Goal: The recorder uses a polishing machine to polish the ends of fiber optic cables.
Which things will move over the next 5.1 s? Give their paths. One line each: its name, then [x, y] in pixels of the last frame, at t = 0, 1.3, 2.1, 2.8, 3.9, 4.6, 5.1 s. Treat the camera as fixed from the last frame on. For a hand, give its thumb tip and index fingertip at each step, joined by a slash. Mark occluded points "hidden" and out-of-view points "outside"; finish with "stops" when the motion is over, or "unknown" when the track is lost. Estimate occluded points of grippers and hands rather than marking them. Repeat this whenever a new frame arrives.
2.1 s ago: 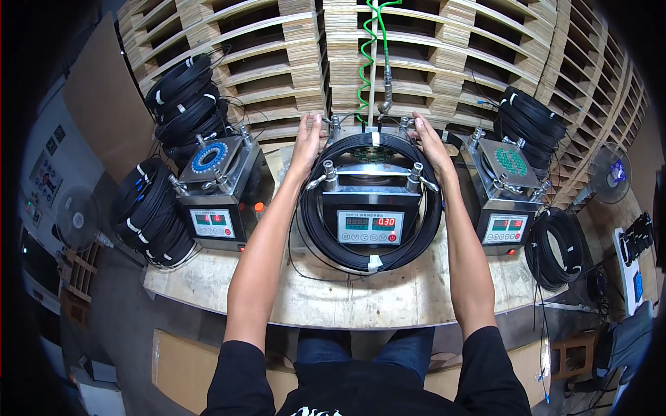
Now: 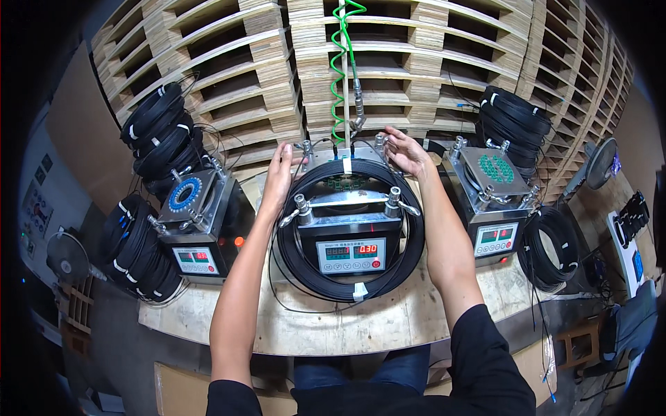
left hand: [292, 143]/[292, 140] [305, 138]/[314, 138] [321, 126]/[334, 142] [303, 218]/[299, 215] [324, 208]/[316, 210] [308, 200]/[299, 183] [301, 198]/[296, 184]
right hand: [396, 130]/[389, 130] [389, 140]/[393, 134] [395, 143]/[393, 144] [411, 153]/[409, 146] [420, 203]/[427, 201] [402, 216]/[411, 211] [379, 198]/[387, 191]

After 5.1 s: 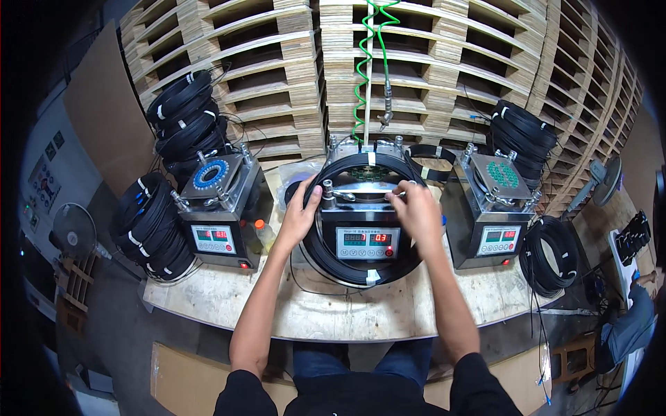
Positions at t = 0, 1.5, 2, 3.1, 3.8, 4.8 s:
left hand: [321, 186]/[315, 175] [364, 156]/[358, 149] [357, 155]/[356, 147] [386, 140]/[385, 139] [377, 140]/[377, 143] [352, 175]/[356, 151]
right hand: [391, 191]/[399, 186] [387, 148]/[386, 144] [383, 153]/[385, 150] [380, 148]/[381, 132] [399, 140]/[396, 132] [398, 174]/[399, 158]

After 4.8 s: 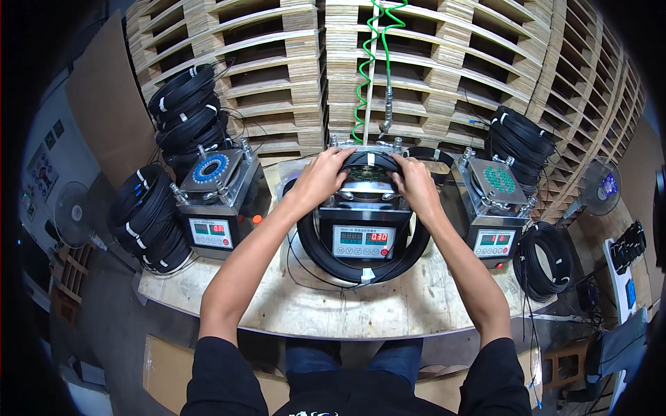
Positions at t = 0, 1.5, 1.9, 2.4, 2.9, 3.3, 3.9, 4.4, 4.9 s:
black fiber optic cable coil: [364, 217] [337, 336] [337, 330] stops
metal polishing fixture plate with green holders: [367, 175] [367, 175] [367, 175] [367, 175] [367, 175] [367, 175] [366, 133] [344, 133] [331, 126]
left hand: [348, 173]/[353, 150] [325, 295]/[331, 278] [323, 286]/[334, 273] [325, 278]/[330, 270] [325, 277]/[326, 271] [314, 172]/[320, 171] [338, 168]/[339, 151] [328, 162]/[330, 154] [326, 165]/[320, 174]
right hand: [394, 174]/[395, 158] [359, 294]/[356, 279] [368, 291]/[355, 273] [370, 291]/[357, 269] [361, 283]/[359, 269] [412, 167]/[413, 170] [393, 114]/[394, 121] [360, 105]/[368, 111] [358, 121]/[351, 105]

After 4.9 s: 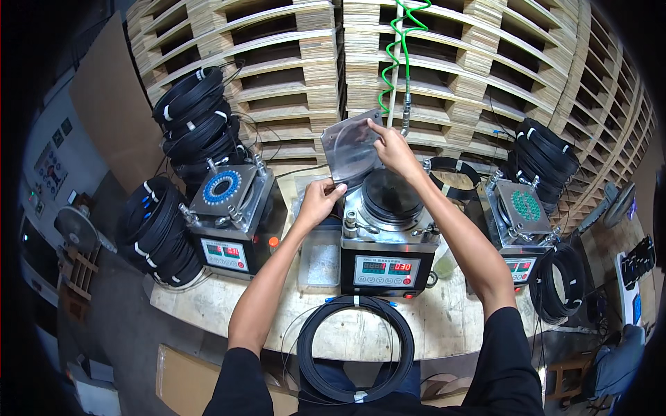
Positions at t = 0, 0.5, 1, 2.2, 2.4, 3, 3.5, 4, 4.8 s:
metal air gun on green hose: [406, 119] [412, 124] [431, 122] [446, 163] [428, 149] [437, 161] [481, 186] [509, 213] [476, 192]
left hand: [346, 186]/[339, 194] [347, 186]/[338, 197] [341, 186]/[331, 198] [345, 183]/[340, 188] [345, 183]/[338, 188] [345, 184]/[338, 190] [340, 180]/[331, 174] [408, 210]/[415, 199] [379, 182]/[402, 158]
right hand: [381, 139]/[373, 120] [411, 125]/[417, 108] [416, 126]/[415, 127] [421, 162]/[421, 159] [406, 142]/[406, 140] [421, 154]/[421, 148] [454, 181]/[452, 167] [479, 206]/[476, 193] [446, 185]/[444, 174]

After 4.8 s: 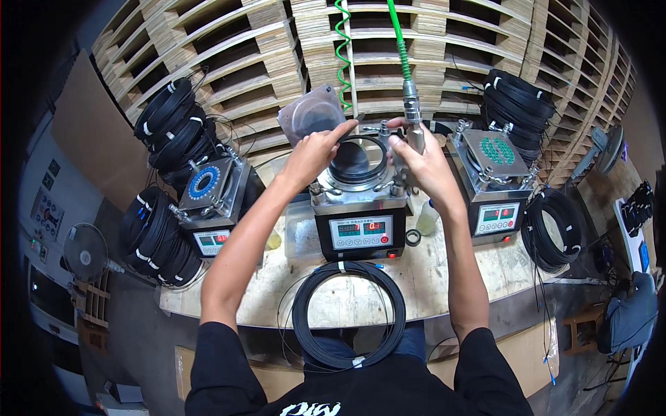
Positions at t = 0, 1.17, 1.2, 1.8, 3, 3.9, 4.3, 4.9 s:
metal air gun on green hose: [414, 133] [441, 117] [445, 116] [451, 124] [351, 93] stops
clear bottle with blue cap: [428, 217] [428, 217] [428, 217] [428, 217] [428, 217] [404, 140] [345, 138] [356, 126]
left hand: [341, 148]/[356, 122] [347, 155]/[358, 142] [348, 161]/[360, 149] [352, 170]/[359, 166] [306, 160]/[302, 172] [313, 155]/[307, 167] [315, 155]/[314, 158] [317, 154]/[315, 160]
right hand: [394, 136]/[394, 128] [424, 118]/[426, 111] [429, 116]/[430, 110] [432, 124]/[431, 116] [402, 121]/[402, 112] [414, 154]/[404, 122] [346, 126]/[348, 125] [351, 120]/[354, 120]

